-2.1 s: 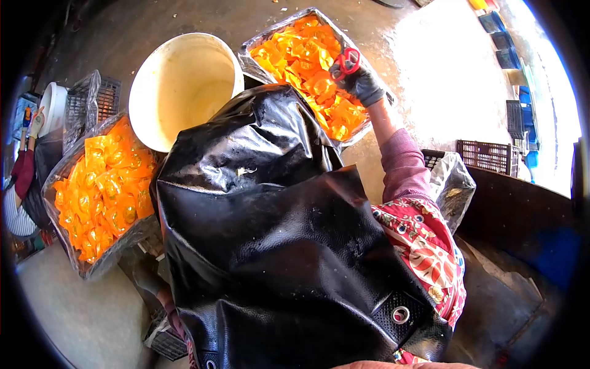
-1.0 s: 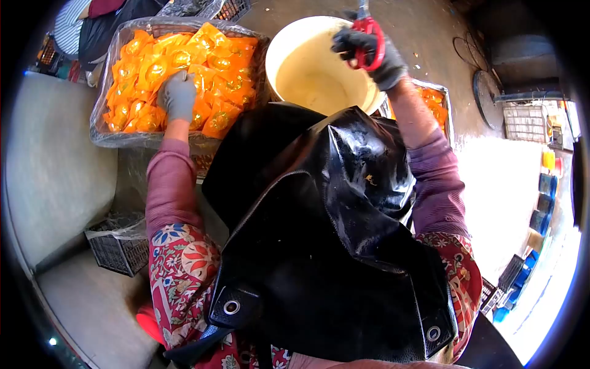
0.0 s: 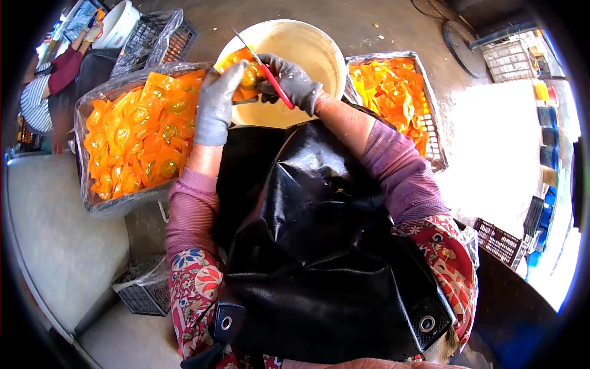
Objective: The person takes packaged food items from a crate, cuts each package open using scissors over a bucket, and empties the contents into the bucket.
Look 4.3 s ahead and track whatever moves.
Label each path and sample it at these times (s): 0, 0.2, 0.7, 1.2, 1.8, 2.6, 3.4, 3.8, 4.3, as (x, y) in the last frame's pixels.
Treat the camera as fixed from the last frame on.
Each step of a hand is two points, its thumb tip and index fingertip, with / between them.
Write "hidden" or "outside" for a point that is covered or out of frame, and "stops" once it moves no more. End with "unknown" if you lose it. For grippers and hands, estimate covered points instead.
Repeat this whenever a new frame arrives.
red-handled scissors: (264, 70) (261, 75) (274, 67) (266, 83) (268, 88) (270, 85) (274, 84) (270, 83) (272, 75)
orange food packet: (242, 74) (240, 78) (213, 67) (217, 64) (224, 73) (229, 70) (243, 72) (244, 67) (242, 55)
left hand: (238, 64)/(242, 61) (246, 69)/(249, 65) (207, 57)/(213, 57) (207, 54)/(211, 53) (211, 71)/(214, 69) (225, 78)/(232, 78) (231, 76)/(236, 77) (234, 64)/(237, 62) (231, 55)/(236, 54)
right hand: (255, 87)/(250, 63) (256, 93)/(249, 67) (259, 77)/(254, 68) (254, 92)/(248, 86) (262, 103)/(254, 92) (264, 96)/(259, 92) (270, 93)/(263, 91) (269, 96)/(261, 86) (261, 85)/(260, 93)

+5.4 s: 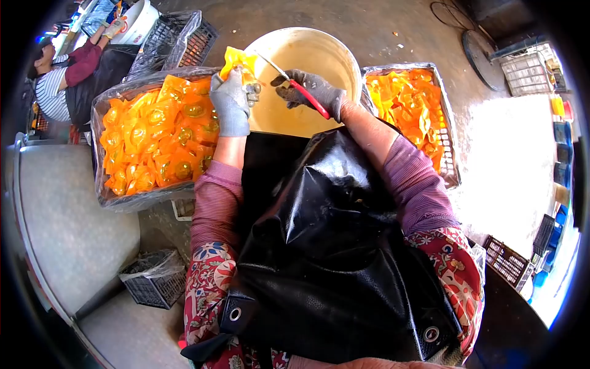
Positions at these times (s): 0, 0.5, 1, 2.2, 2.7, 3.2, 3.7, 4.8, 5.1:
red-handled scissors: (291, 82) (293, 95) (294, 90) (290, 102) (287, 92) (287, 75) (286, 80) (284, 96) (282, 94)
orange food packet: (239, 65) (227, 69) (229, 57) hidden hidden hidden hidden hidden hidden
orange food packet: hidden hidden hidden hidden (167, 110) (272, 89) (223, 77) (248, 75) (248, 73)
left hand: (237, 65)/(237, 68) (217, 66)/(225, 69) (222, 54)/(230, 58) (162, 112)/(150, 100) (162, 101)/(163, 109) (268, 79)/(273, 81) (207, 67)/(217, 70) (229, 77)/(236, 80) (232, 86)/(238, 88)
right hand: (280, 96)/(275, 89) (289, 101)/(291, 98) (296, 98)/(300, 95) (292, 105)/(294, 104) (276, 96)/(276, 94) (270, 85)/(272, 80) (271, 89)/(269, 84) (276, 106)/(276, 104) (270, 106)/(270, 95)

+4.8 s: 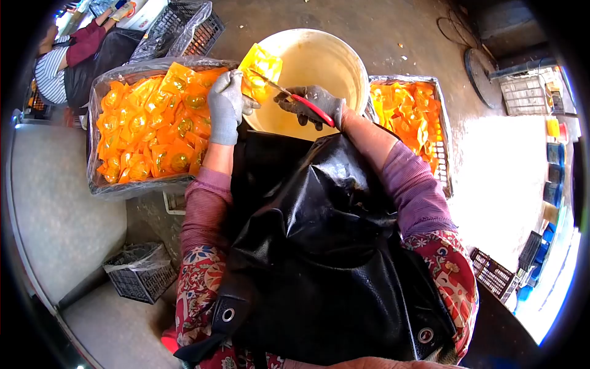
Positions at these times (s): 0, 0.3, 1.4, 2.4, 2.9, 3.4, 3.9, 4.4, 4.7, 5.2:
red-handled scissors: (292, 96) (290, 93) (292, 95) (288, 96) (291, 95) (295, 104) (291, 103) (291, 99) (289, 93) (301, 75)
orange food packet: (259, 71) (258, 68) (271, 73) (264, 71) (248, 71) (401, 72) hidden hidden hidden hidden
orange food packet: (179, 78) (179, 78) (179, 78) (179, 78) (179, 78) (179, 78) (179, 78) (182, 76) (172, 75) (277, 84)
left hand: (239, 70)/(245, 75) (241, 79)/(246, 82) (249, 75)/(253, 77) (247, 69)/(250, 69) (245, 70)/(236, 74) (265, 49)/(262, 42) (176, 73)/(171, 78) (172, 71)/(160, 74) (163, 71)/(162, 75) (263, 71)/(267, 75)
right hand: (284, 105)/(283, 102) (278, 104)/(277, 93) (282, 105)/(280, 98) (283, 104)/(278, 107) (292, 102)/(292, 96) (295, 111)/(298, 112) (296, 111)/(296, 111) (294, 109)/(288, 103) (289, 105)/(282, 99) (280, 79)/(284, 82)

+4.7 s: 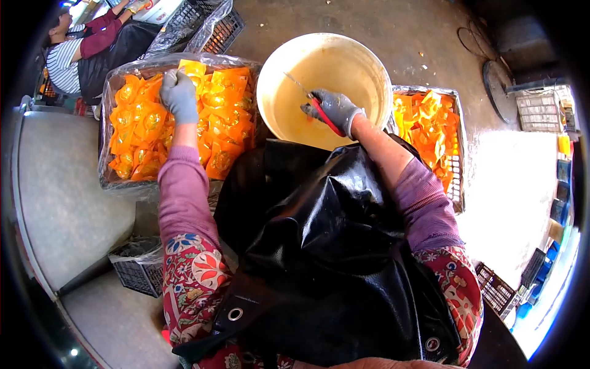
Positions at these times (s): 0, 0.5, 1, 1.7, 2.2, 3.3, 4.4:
red-handled scissors: (313, 100) (327, 83) (323, 83) (313, 102) (313, 106) (313, 98) (321, 96)
orange food packet: (192, 73) (304, 91) (299, 94) (249, 73) (438, 114) stops
orange food packet: hidden hidden hidden hidden hidden (200, 88) (256, 73)
left hand: (181, 68)/(180, 72) (288, 76)/(292, 80) (291, 76)/(291, 76) (231, 69)/(239, 69) (247, 87)/(233, 73) (205, 83)/(206, 83) (242, 68)/(245, 68)
right hand: (312, 113)/(305, 105) (306, 86)/(309, 89) (307, 86)/(308, 84) (301, 110)/(303, 108) (301, 114)/(306, 112) (297, 110)/(301, 103) (308, 103)/(307, 95)

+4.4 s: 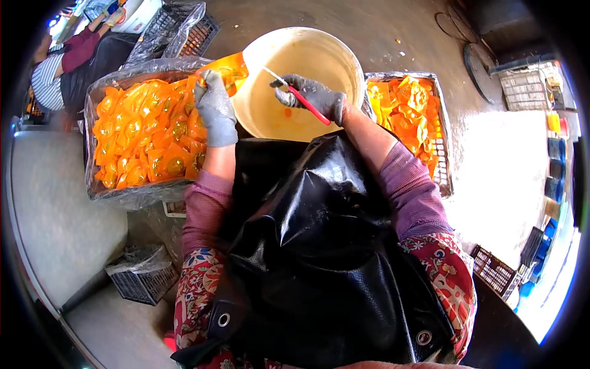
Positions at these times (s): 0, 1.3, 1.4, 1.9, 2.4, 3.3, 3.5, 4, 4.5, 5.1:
red-handled scissors: (289, 89) (289, 93) (292, 94) (286, 93) (282, 95) (291, 103) (292, 97) (287, 103) (283, 86) (277, 83)
orange food packet: (224, 73) (258, 75) (258, 76) (255, 73) (253, 70) (269, 58) (372, 81) hidden hidden hidden
left hand: (210, 70)/(214, 69) (245, 80)/(248, 80) (243, 79)/(246, 79) (252, 70)/(254, 66) (250, 67)/(251, 65) (263, 64)/(265, 58) (261, 60)/(263, 56) (194, 78)/(185, 82) (182, 70)/(184, 77) (172, 75)/(179, 78)
right hand: (276, 96)/(276, 89) (285, 100)/(279, 97) (286, 102)/(282, 101) (272, 103)/(273, 99) (272, 98)/(264, 105) (286, 112)/(288, 109) (288, 111)/(282, 111) (283, 110)/(280, 110) (267, 95)/(272, 89) (264, 93)/(263, 85)

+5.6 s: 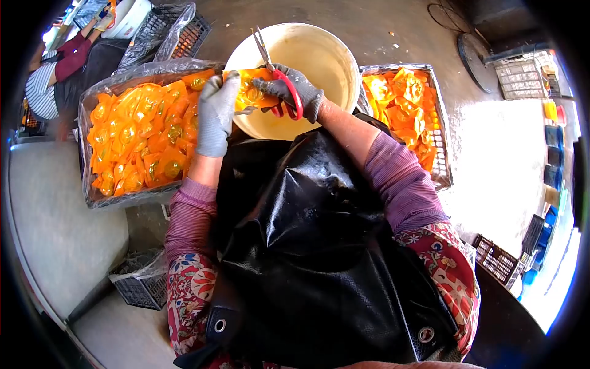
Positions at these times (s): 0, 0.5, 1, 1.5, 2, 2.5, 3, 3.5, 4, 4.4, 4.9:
red-handled scissors: (275, 74) (281, 77) (278, 97) (278, 89) (281, 91) (278, 93) (285, 92) (288, 101) (286, 100) (292, 101) (283, 104)
orange food packet: (250, 89) (224, 82) (236, 80) (243, 70) (250, 74) (245, 73) (224, 69) (219, 75) (219, 71) (381, 79) hidden
left hand: (236, 74)/(239, 83) (205, 75)/(209, 77) (211, 66)/(218, 68) (228, 75)/(236, 80) (232, 75)/(238, 77) (241, 73)/(243, 69) (224, 69)/(228, 68) (217, 73)/(220, 74) (216, 70)/(227, 74) (275, 64)/(270, 50) (162, 95)/(152, 97)
right hand: (254, 84)/(256, 80) (272, 80)/(265, 80) (276, 102)/(265, 100) (269, 98)/(265, 96) (271, 101)/(270, 96) (276, 107)/(269, 99) (274, 103)/(273, 103) (289, 115)/(283, 105) (287, 109)/(292, 109) (291, 114)/(289, 109) (279, 114)/(282, 104)

